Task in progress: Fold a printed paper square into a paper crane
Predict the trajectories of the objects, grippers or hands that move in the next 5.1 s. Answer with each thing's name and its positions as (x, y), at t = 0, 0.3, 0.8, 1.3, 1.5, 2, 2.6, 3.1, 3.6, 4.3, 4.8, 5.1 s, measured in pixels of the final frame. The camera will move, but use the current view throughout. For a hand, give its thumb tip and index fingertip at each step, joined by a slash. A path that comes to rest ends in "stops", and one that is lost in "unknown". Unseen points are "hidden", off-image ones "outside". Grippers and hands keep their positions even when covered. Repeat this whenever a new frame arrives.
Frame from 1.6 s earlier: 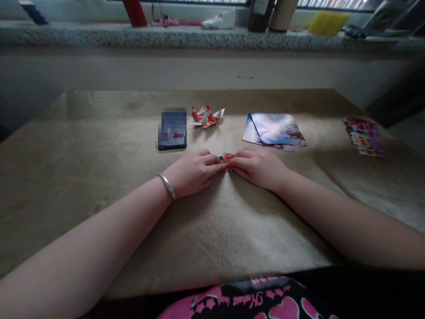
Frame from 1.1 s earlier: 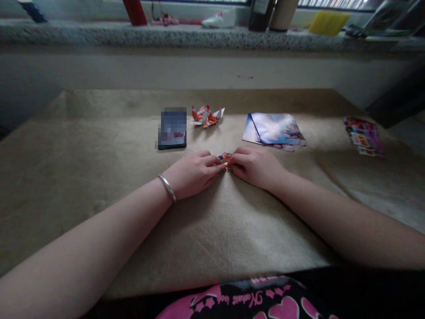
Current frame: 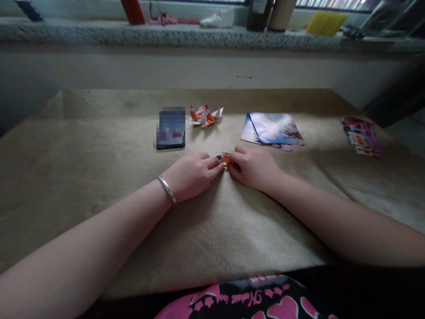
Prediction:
left hand: (218, 175)/(223, 168) (216, 174)/(223, 167) (214, 174)/(224, 168) (215, 176)/(224, 168) (215, 177)/(224, 168) (215, 175)/(219, 171) (209, 174)/(214, 173) (211, 172)/(210, 173) (219, 173)/(224, 167) (217, 170)/(220, 164) (222, 187)/(222, 168) (216, 172)/(220, 169)
right hand: (230, 165)/(232, 165) (230, 164)/(232, 166) (230, 165)/(228, 166) (229, 164)/(229, 165) (230, 165)/(226, 166) (233, 166)/(231, 169) (241, 167)/(237, 170) (243, 166)/(239, 169) (241, 164)/(236, 167) (237, 166)/(226, 165) (232, 173)/(222, 172) (230, 175)/(222, 171)

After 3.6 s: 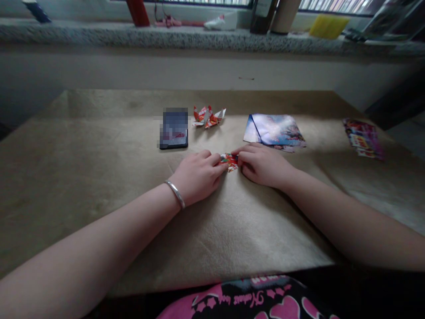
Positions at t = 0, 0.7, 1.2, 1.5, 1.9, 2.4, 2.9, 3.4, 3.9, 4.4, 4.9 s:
left hand: (221, 174)/(226, 168) (220, 170)/(223, 165) (224, 187)/(224, 169) (219, 172)/(222, 170) (221, 172)/(213, 173) (222, 172)/(214, 174) (219, 172)/(213, 173) (217, 174)/(215, 173) (219, 176)/(222, 172) stops
right hand: (243, 165)/(238, 168) (239, 167)/(229, 166) (234, 173)/(224, 172) (233, 175)/(224, 172) (231, 174)/(226, 171) (227, 176)/(226, 173) (228, 173)/(227, 174) (229, 170)/(229, 172) (228, 167)/(233, 170) (233, 171)/(231, 170) (232, 169)/(229, 169)

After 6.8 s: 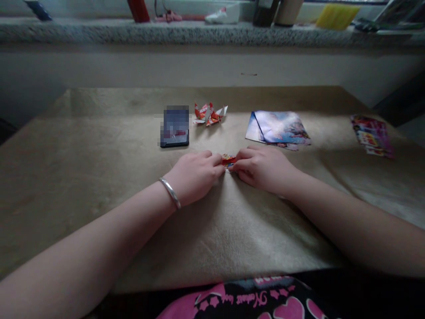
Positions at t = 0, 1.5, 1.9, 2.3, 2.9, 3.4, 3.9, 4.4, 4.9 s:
left hand: (215, 172)/(222, 172) (216, 170)/(219, 166) (220, 173)/(224, 144) (218, 169)/(226, 143) (220, 164)/(226, 158) (222, 171)/(224, 171) (217, 172)/(224, 170) (215, 172)/(225, 170) (216, 172)/(221, 171)
right hand: (238, 171)/(234, 173) (240, 167)/(242, 167) (237, 169)/(234, 160) (239, 169)/(234, 154) (239, 163)/(238, 166) (236, 173)/(233, 173) (240, 171)/(235, 171) (250, 167)/(252, 170) (244, 167)/(242, 168)

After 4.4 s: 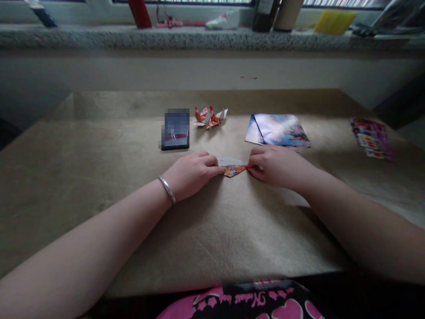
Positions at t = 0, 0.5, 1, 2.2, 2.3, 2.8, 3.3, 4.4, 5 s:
left hand: (215, 173)/(225, 171) (216, 173)/(221, 172) (223, 173)/(216, 172) (219, 176)/(216, 174) (218, 175)/(216, 175) (218, 175)/(216, 175) (218, 176)/(224, 172) stops
right hand: (250, 168)/(252, 171) (244, 168)/(242, 169) (229, 176)/(228, 174) (231, 171)/(232, 173) (230, 171)/(231, 172) (229, 167)/(229, 167) (229, 167)/(230, 168) (233, 172)/(231, 173) (232, 170)/(230, 172)

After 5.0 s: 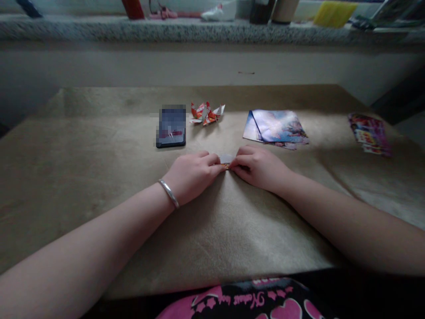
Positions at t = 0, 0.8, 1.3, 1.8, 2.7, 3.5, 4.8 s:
left hand: (219, 172)/(223, 169) (220, 171)/(223, 170) (219, 172)/(224, 172) (217, 171)/(221, 172) (213, 174)/(215, 175) (217, 173)/(218, 171) (216, 168)/(224, 167)
right hand: (233, 168)/(230, 170) (233, 171)/(228, 172) (235, 171)/(232, 174) (242, 170)/(240, 173) (246, 169)/(246, 173) (241, 169)/(239, 169) (241, 164)/(229, 164)

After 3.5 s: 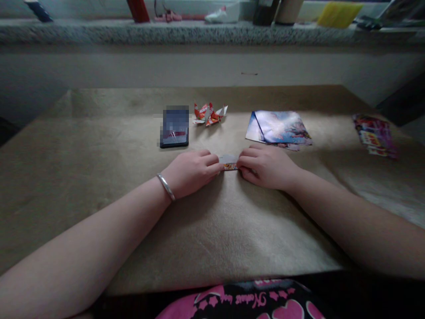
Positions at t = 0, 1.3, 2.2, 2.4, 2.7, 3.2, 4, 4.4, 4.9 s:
left hand: (218, 173)/(219, 171) (217, 168)/(224, 167) (222, 172)/(226, 169) (220, 169)/(222, 170) (217, 166)/(222, 168) (219, 171)/(226, 168) (219, 170)/(227, 165) (217, 168)/(227, 167) (219, 169)/(223, 169)
right hand: (242, 169)/(239, 169) (241, 164)/(230, 164) (235, 173)/(230, 169) (232, 172)/(230, 170) (230, 172)/(231, 170) (231, 167)/(231, 167) stops

